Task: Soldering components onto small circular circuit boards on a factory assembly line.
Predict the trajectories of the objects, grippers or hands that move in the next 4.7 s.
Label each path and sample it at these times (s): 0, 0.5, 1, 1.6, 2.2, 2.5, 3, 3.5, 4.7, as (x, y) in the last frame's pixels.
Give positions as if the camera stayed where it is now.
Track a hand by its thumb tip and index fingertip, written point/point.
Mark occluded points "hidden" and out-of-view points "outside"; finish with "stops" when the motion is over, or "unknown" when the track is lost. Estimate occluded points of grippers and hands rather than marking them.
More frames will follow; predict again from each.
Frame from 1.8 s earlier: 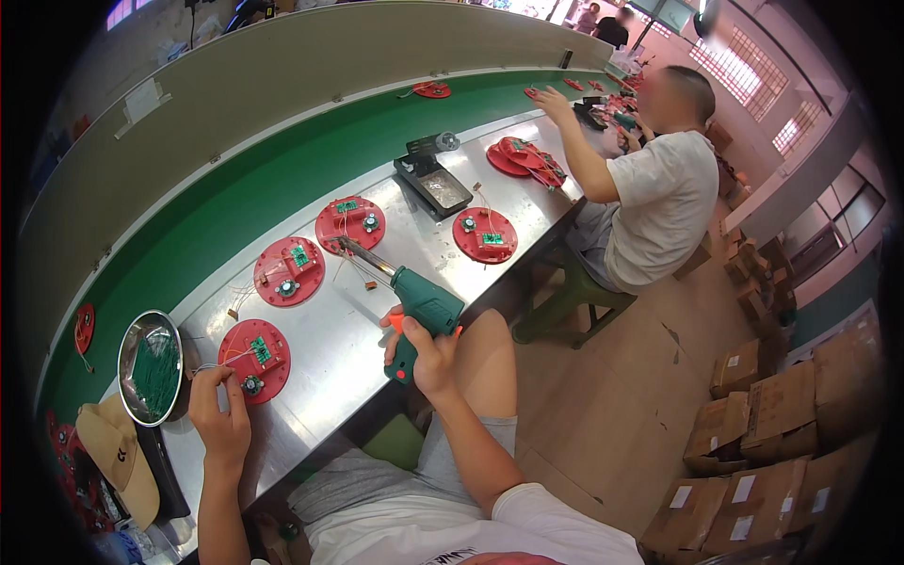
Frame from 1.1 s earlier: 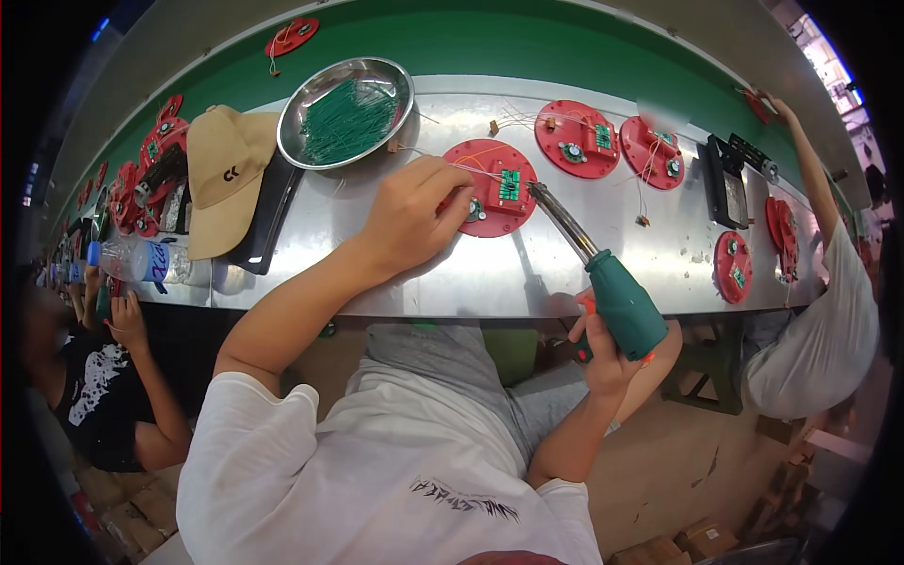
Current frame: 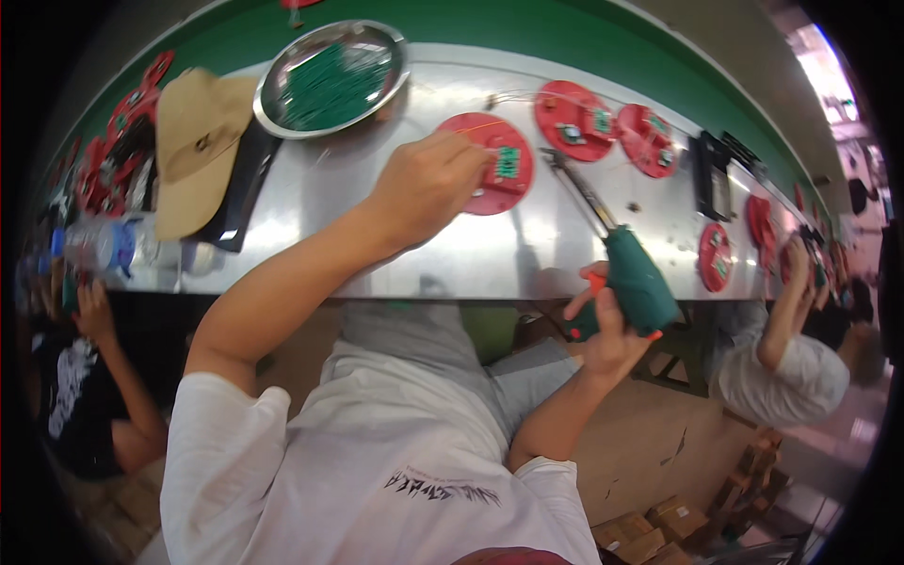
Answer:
green soldering gun: (636, 278) (596, 264) (595, 250) (597, 254) (590, 263) (590, 267) (594, 283) (583, 271) (660, 271)
left hand: (477, 174)/(485, 162) (447, 167)/(454, 160) (440, 160)/(446, 155) (427, 140)/(434, 133) (437, 156)/(444, 148) (439, 167)/(448, 159) (464, 178)/(467, 167) (463, 177)/(469, 166) (463, 170)/(473, 161)
right hand: (605, 292)/(616, 252) (574, 279)/(579, 261) (572, 269)/(572, 263) (578, 273)/(576, 266) (570, 282)/(581, 265) (568, 287)/(580, 268) (574, 299)/(576, 279) (557, 292)/(561, 267) (643, 275)/(643, 243)

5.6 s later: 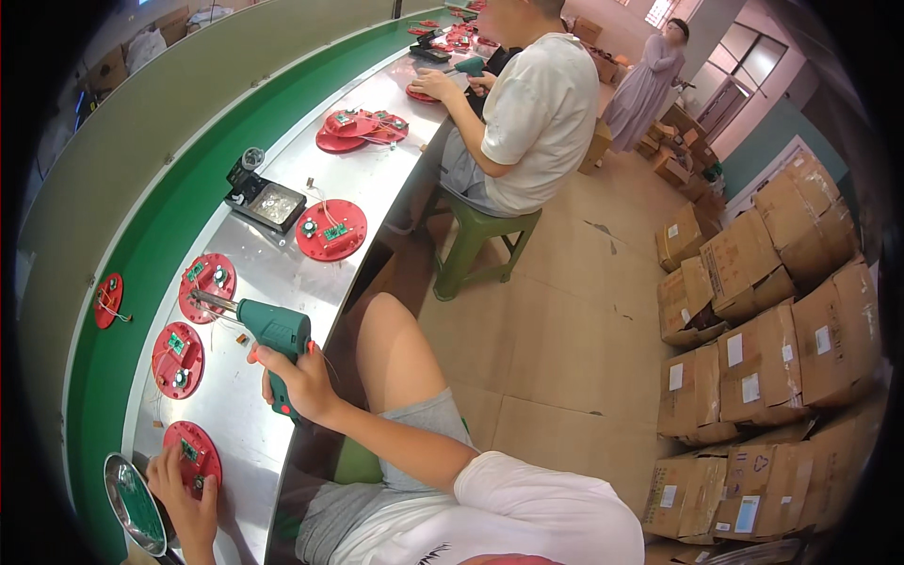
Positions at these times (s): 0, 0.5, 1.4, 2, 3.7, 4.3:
green soldering gun: (274, 329) (322, 307) (317, 296) (305, 292) (276, 332) (223, 420)
red disc with circuit board: (192, 459) (147, 446) (68, 407) stops
red disc with circuit board: (109, 301) (109, 301) (133, 303) (192, 494) stops
left hand: (197, 480)/(168, 454) (87, 351)/(78, 353) (115, 313)/(113, 284) (141, 496)/(131, 484) (134, 493)/(129, 484) (199, 495)/(189, 492)
right hand: (260, 351)/(253, 349) (309, 321)/(292, 320) (306, 308)/(286, 318) (299, 304)/(278, 315) (274, 356)/(258, 344) (246, 450)/(225, 433)

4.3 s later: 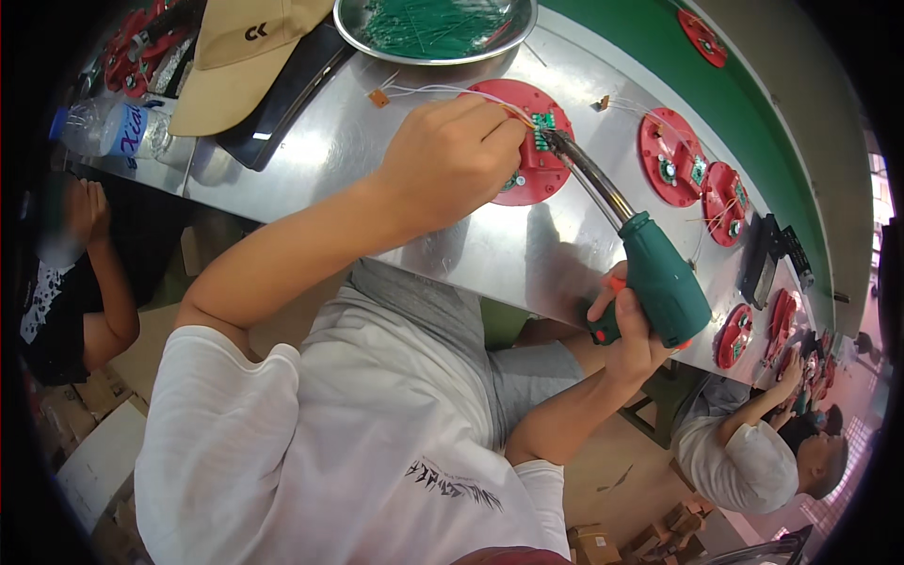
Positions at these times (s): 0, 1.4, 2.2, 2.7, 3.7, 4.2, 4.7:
green soldering gun: (660, 275) (693, 291) (664, 300) (647, 293) (683, 281) (659, 286) (696, 302)
left hand: (506, 148)/(513, 133) (507, 149)/(514, 136) (504, 152)/(529, 137) (511, 155)/(534, 139) (481, 132)/(503, 125) (527, 151)/(532, 135) (523, 179)/(533, 152)
right hand: (620, 295)/(630, 254) (665, 301)/(681, 256) (626, 311)/(647, 265) (610, 310)/(622, 271) (662, 286)/(675, 258) (712, 280)/(686, 262) (688, 289)/(667, 284)

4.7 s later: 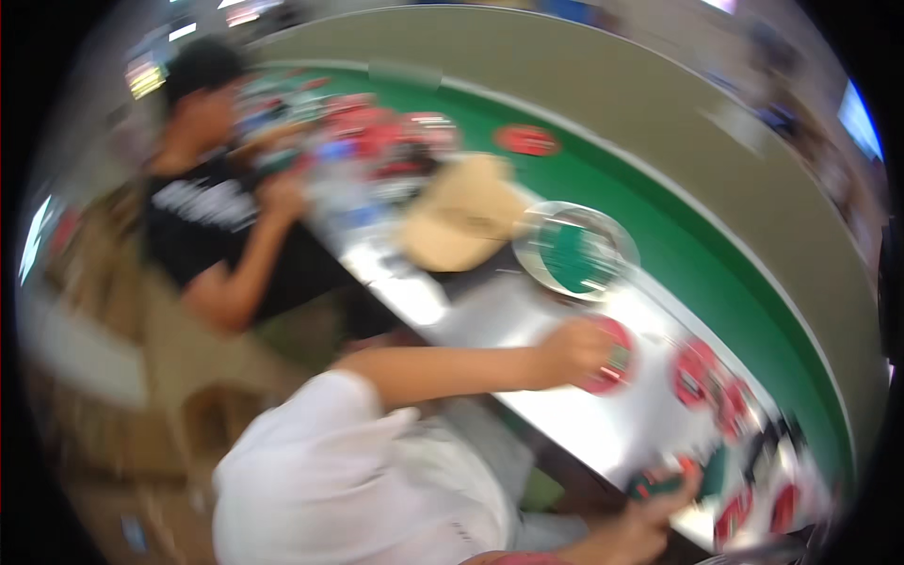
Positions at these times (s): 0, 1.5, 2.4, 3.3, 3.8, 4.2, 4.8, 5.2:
green soldering gun: (702, 475) (708, 491) (714, 490) (713, 490) (714, 489) (676, 488) (651, 488) (674, 500)
red disc with circuit board: (527, 140) (570, 158) (608, 381) stops
left hand: (595, 376)/(606, 359) (570, 158)/(554, 143) (608, 367)/(602, 353) (597, 235)/(596, 232) (603, 220)/(607, 220) (610, 366)/(613, 360) (595, 384)/(599, 380) (596, 384)/(603, 378)
right hand: (697, 464)/(681, 464) (698, 482)/(693, 468) (708, 485)/(698, 465) (703, 484)/(699, 470) (705, 485)/(699, 467) (655, 489)/(678, 463) (623, 496)/(641, 473) (647, 503)/(668, 477)

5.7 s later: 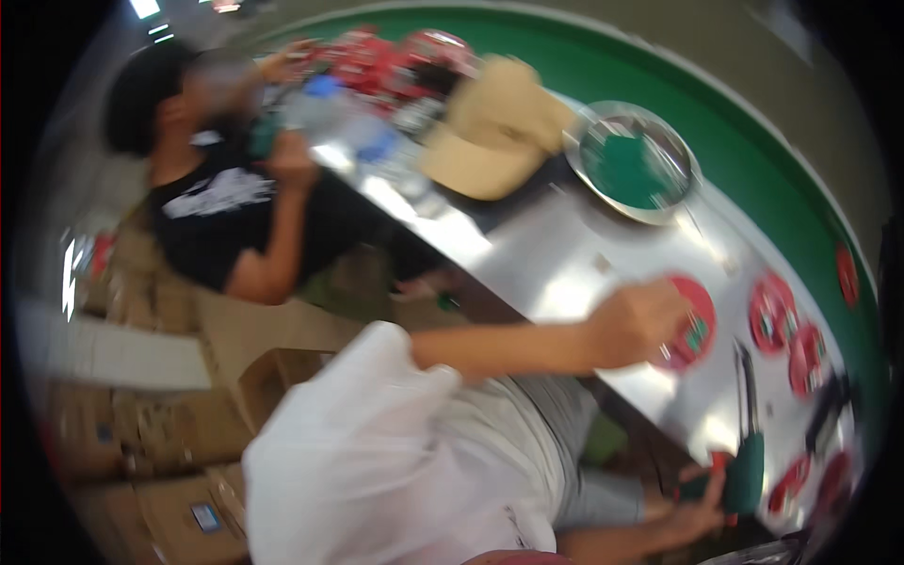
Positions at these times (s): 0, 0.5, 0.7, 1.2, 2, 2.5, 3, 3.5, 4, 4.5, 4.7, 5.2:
green soldering gun: (743, 473) (758, 406) (751, 428) (718, 464) (717, 459) (744, 482) (757, 487) (754, 507) (753, 507) (759, 500) stops
red disc with circuit board: (677, 322) (677, 322) (677, 322) (677, 322) (677, 322) (677, 322) (677, 322) (776, 264) (826, 235) stops
red disc with circuit board: (773, 314) (773, 314) (773, 314) (773, 314) (773, 314) (773, 314) (773, 314) (773, 314) (715, 346) (674, 322) stops
left hand: (672, 337)/(680, 318) (674, 326)/(692, 314) (678, 334)/(687, 324) (673, 325)/(681, 320) (672, 329)/(683, 326) (668, 332)/(681, 327) (669, 328)/(685, 318) (755, 267)/(777, 236) (710, 354)/(737, 328) (649, 177)/(643, 170) (656, 164)/(652, 157) (664, 138)/(661, 134)
right hand: (719, 474)/(728, 457) (717, 440)/(718, 428) (720, 446)/(729, 429) (688, 464)/(711, 441) (688, 465)/(707, 440) (719, 483)/(742, 453) (745, 481)/(756, 454) (751, 496)/(756, 472) (751, 500)/(751, 473) (755, 490)/(756, 468) stops

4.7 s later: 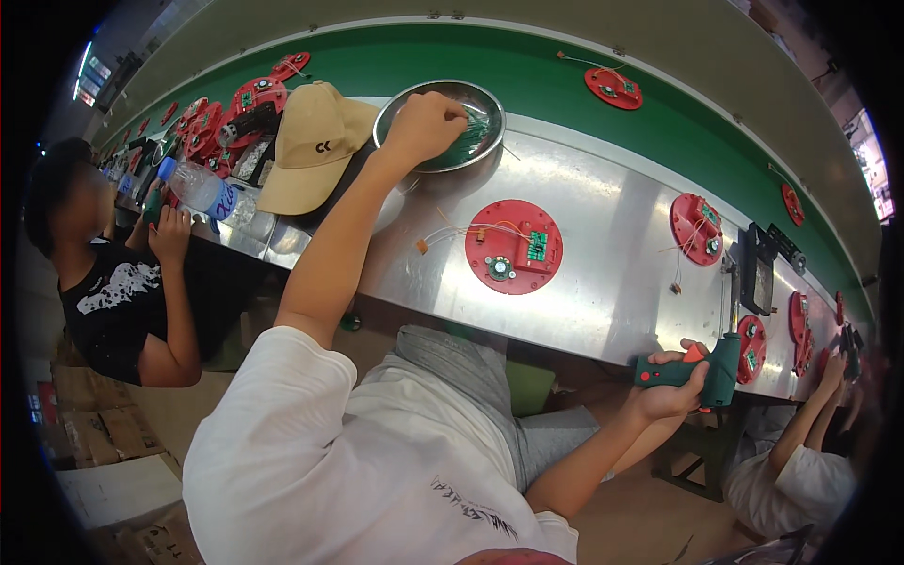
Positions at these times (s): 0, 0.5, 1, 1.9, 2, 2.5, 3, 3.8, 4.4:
green soldering gun: (719, 371) (720, 370) (722, 367) (629, 366) (631, 365) (634, 352) (636, 345) (650, 359) (638, 357)
left hand: (460, 120)/(458, 117) (454, 95)/(453, 93) (468, 95)/(471, 88) (507, 257)/(511, 250) (510, 258)/(513, 252) (514, 248)/(520, 240) stops
right hand: (708, 364)/(695, 343) (710, 366)/(695, 343) (712, 359)/(697, 339) (596, 376)/(618, 338) (597, 377)/(615, 341) (603, 371)/(609, 337) (609, 361)/(612, 338) (620, 373)/(636, 332) (606, 371)/(620, 332)

